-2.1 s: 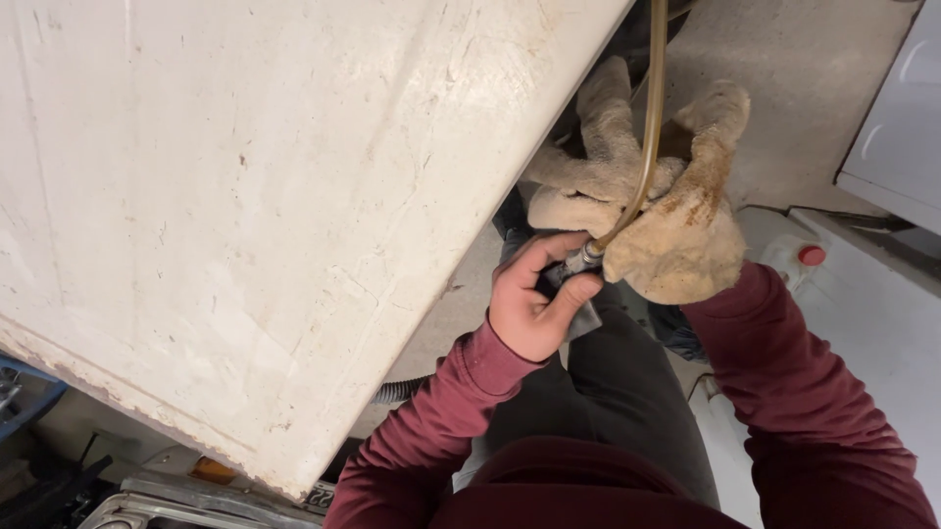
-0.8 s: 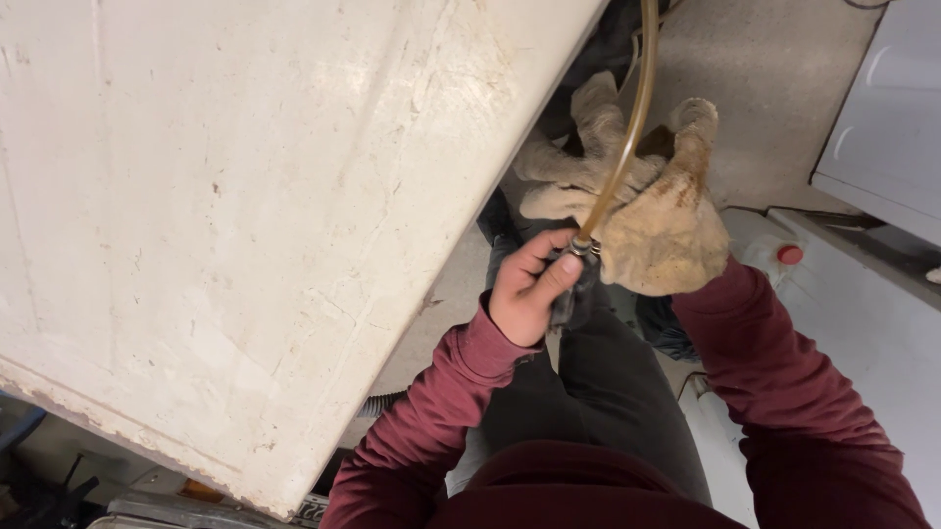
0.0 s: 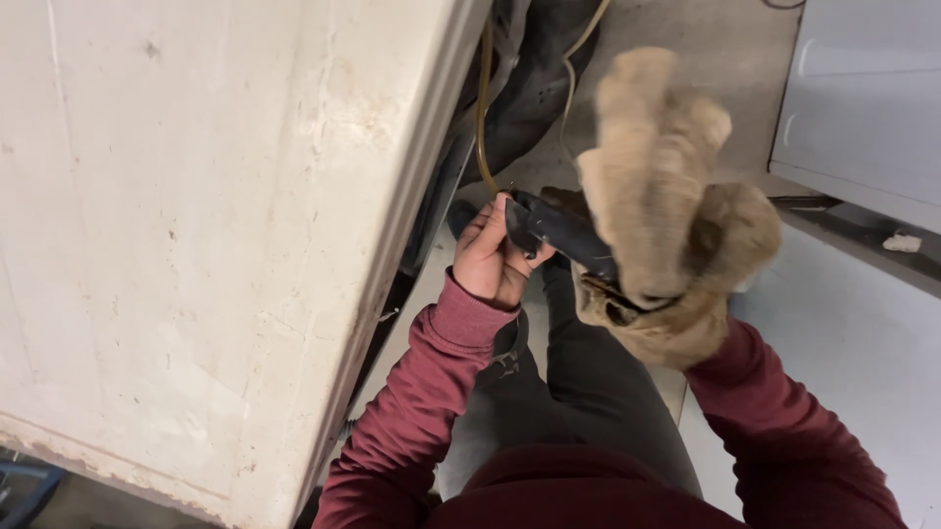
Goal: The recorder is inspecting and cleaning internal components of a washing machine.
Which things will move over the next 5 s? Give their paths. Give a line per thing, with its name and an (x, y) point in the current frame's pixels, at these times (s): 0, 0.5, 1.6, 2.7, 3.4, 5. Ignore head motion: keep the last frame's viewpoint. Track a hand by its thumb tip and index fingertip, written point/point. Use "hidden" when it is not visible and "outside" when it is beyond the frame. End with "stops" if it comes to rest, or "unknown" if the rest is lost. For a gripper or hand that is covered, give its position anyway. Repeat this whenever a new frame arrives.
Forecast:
black plastic pressure chamber with yellowish tube: (563, 238) (547, 221) (572, 220) (553, 209) (546, 233) (528, 204)
dirty beige work glove used as a rag: (665, 220) (659, 242) (626, 267) (649, 266) (631, 229) (626, 328)
left hand: (497, 201)/(517, 205) (520, 211)/(528, 202) (551, 241)/(548, 213) (583, 252)/(573, 233) (571, 265)/(563, 246) (555, 280)/(522, 224)
right hand: (589, 269)/(620, 197) (673, 240)/(621, 234) (553, 263)/(580, 212) (557, 274)/(575, 208) (721, 195)/(646, 194) (560, 306)/(580, 268)

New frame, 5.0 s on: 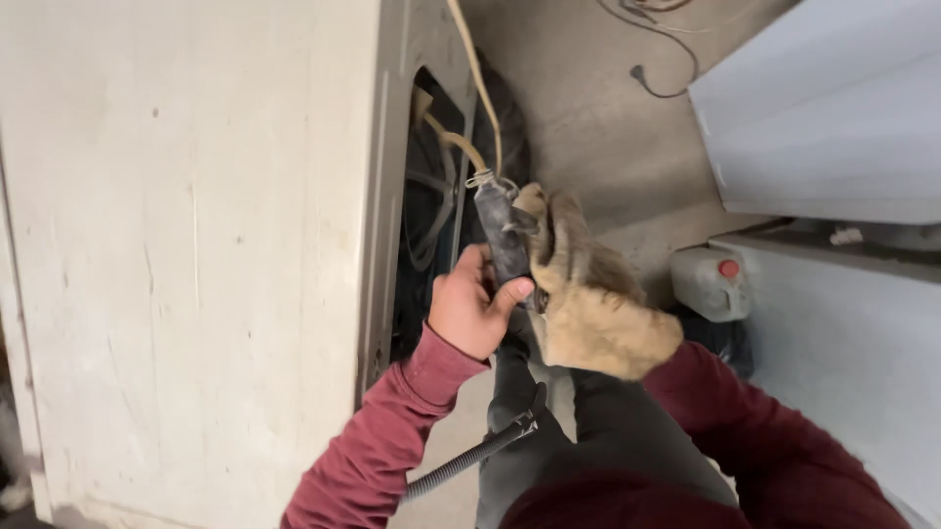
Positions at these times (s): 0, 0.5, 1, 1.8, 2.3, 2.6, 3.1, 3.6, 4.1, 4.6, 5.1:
black plastic pressure chamber with yellowish tube: (503, 235) (503, 228) (490, 225) (516, 215) (510, 219) (505, 226) (523, 271) (515, 264) (501, 260) stops
dirty beige work glove used as a rag: (595, 301) (582, 290) (575, 289) (554, 254) (547, 256) (550, 272) (575, 276) (587, 264) (589, 266) (598, 268) (563, 250)
left hand: (533, 276)/(504, 249) (530, 272)/(498, 249) (515, 265)/(489, 250) (517, 259)/(490, 240) (514, 264)/(490, 245) (517, 262)/(486, 231) (531, 298)/(516, 256) (531, 291)/(510, 264) (527, 282)/(503, 254) (532, 282)/(512, 263) (532, 285)/(514, 266)
right hand: (548, 300)/(551, 269) (513, 293)/(526, 257) (504, 276)/(525, 225) (516, 265)/(506, 243) (498, 284)/(494, 255) (525, 316)/(492, 260) (557, 275)/(528, 258) (549, 259)/(548, 245) (550, 256)/(546, 235) (554, 270)/(549, 239) (526, 287)/(530, 265)

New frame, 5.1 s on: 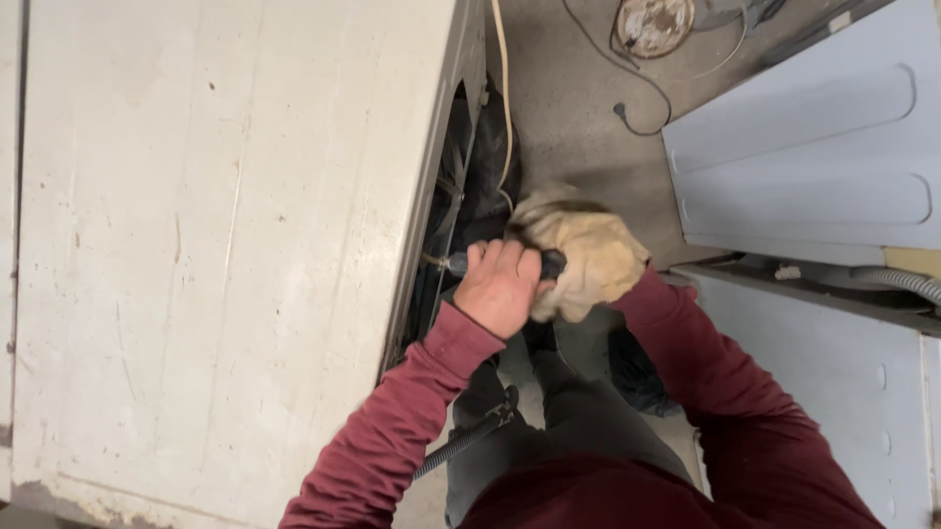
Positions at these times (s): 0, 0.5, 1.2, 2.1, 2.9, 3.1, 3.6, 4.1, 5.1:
black plastic pressure chamber with yellowish tube: (522, 264) (526, 254) (524, 245) (527, 242) (520, 228) (516, 226) (518, 235) (516, 246) (523, 255)
dirty beige work glove used as a rag: (584, 253) (588, 260) (600, 250) (583, 235) (576, 247) (565, 250) (576, 253) (596, 247) (593, 266)
left hand: (546, 288)/(531, 269) (547, 266)/(519, 257) (535, 255)/(515, 255) (536, 256)/(517, 251) (525, 243)/(513, 235) (518, 239)/(507, 231) (521, 247)/(512, 233) (509, 252)/(506, 244) (531, 256)/(510, 262)
right hand: (548, 286)/(552, 266) (561, 263)/(555, 244) (525, 282)/(529, 238) (521, 248)/(509, 219) (523, 235)/(522, 220) (527, 239)/(527, 227) (525, 241)/(531, 233) (518, 255)/(524, 232) (536, 261)/(520, 221)

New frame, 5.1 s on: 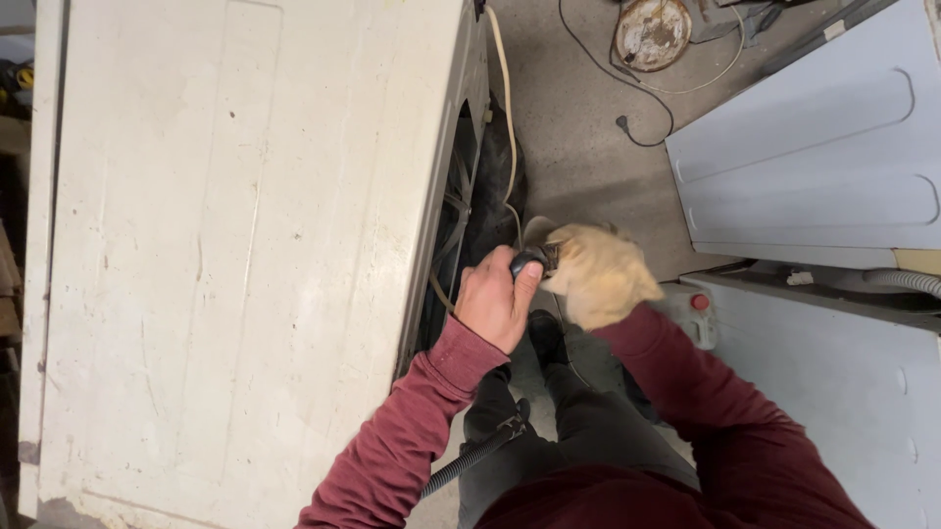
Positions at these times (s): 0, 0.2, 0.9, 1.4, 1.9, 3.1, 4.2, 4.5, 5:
black plastic pressure chamber with yellowish tube: (526, 262) (519, 258) (521, 259) (522, 258) (526, 263) (524, 261) (503, 246) (500, 247) (525, 267)
dirty beige work glove used as a rag: (597, 270) (595, 252) (571, 259) (579, 255) (580, 256) (594, 245) (541, 235) (549, 243) (569, 246)
left hand: (534, 262)/(514, 269) (527, 261)/(505, 263) (537, 270)/(512, 264) (540, 270)/(511, 267) (542, 276)/(513, 268) (533, 269)/(519, 252) (505, 247)/(499, 233) (504, 252)/(498, 237) (543, 278)/(524, 248)
right hand: (540, 267)/(523, 227) (535, 255)/(526, 209) (533, 256)/(530, 228) (551, 270)/(543, 262) (545, 258)/(541, 242) (545, 281)/(543, 250) (510, 242)/(509, 222) (520, 241)/(508, 227) (554, 278)/(547, 248)

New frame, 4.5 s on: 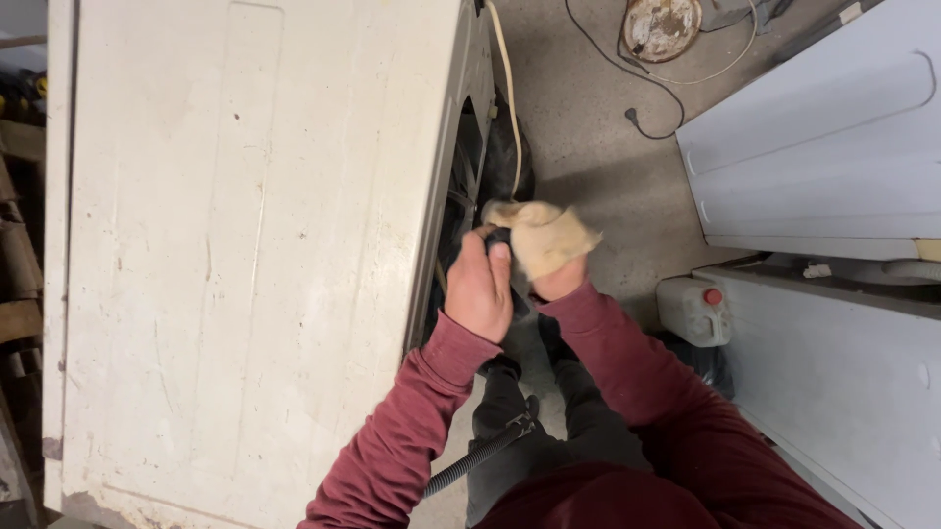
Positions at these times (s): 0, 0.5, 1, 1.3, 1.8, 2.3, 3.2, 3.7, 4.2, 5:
black plastic pressure chamber with yellowish tube: (497, 241) (522, 260) (526, 265) (532, 271) (532, 276) (530, 273) (533, 278) (536, 278) (531, 278) (460, 298)
dirty beige work glove used as a rag: (545, 235) (566, 237) (574, 257) (587, 262) (621, 248) (604, 261) (609, 259) (620, 263) (602, 275) (583, 329)
left hand: (501, 245)/(494, 231) (540, 270)/(520, 241) (544, 282)/(523, 244) (547, 289)/(537, 244) (535, 296)/(547, 255) (539, 288)/(540, 254) (544, 291)/(535, 254) (544, 290)/(537, 259) (540, 288)/(537, 262) (526, 295)/(541, 257)
right hand: (516, 234)/(505, 220) (551, 270)/(544, 240) (558, 267)/(543, 244) (566, 273)/(559, 249) (599, 249)/(592, 251) (565, 279)/(552, 262) (578, 276)/(560, 264) (588, 263)/(562, 247) (600, 302)/(575, 288) (600, 331)/(576, 312)

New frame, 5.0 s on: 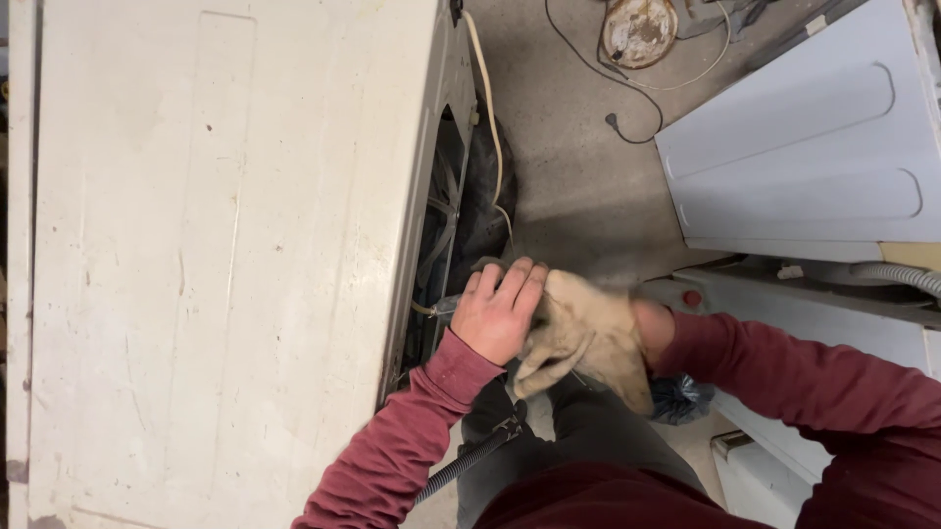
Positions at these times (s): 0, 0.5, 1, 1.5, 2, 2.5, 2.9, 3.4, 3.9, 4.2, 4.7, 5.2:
black plastic pressure chamber with yellowish tube: (459, 304) (531, 294) (448, 300) (535, 304) (513, 296) (548, 267) (553, 267) (559, 279) (563, 271) stops
dirty beige work glove used as a rag: (582, 334) (590, 240) (573, 347) (585, 249) (573, 301) (561, 311) (469, 315) (456, 339) (449, 349) (460, 338) (413, 355) (451, 337)
left hand: (525, 301)/(540, 263) (534, 307)/(535, 279) (526, 294)/(537, 270) (531, 316)/(538, 278) (512, 307)/(515, 268) (548, 281)/(516, 254) (554, 280)/(525, 255) (558, 298)/(530, 268) (566, 289)/(531, 263) (569, 289)/(530, 264) (561, 286)/(531, 261) (567, 292)/(536, 265)
right hand: (599, 336)/(575, 317) (620, 300)/(613, 287) (589, 328)/(565, 313) (577, 310)/(560, 296) (587, 276)/(582, 271) (505, 351)/(492, 332) (449, 339)/(443, 330) (434, 332)/(423, 328) (449, 332)/(436, 331) (461, 332)/(454, 326) (413, 332)/(404, 333) (453, 308)/(436, 331)

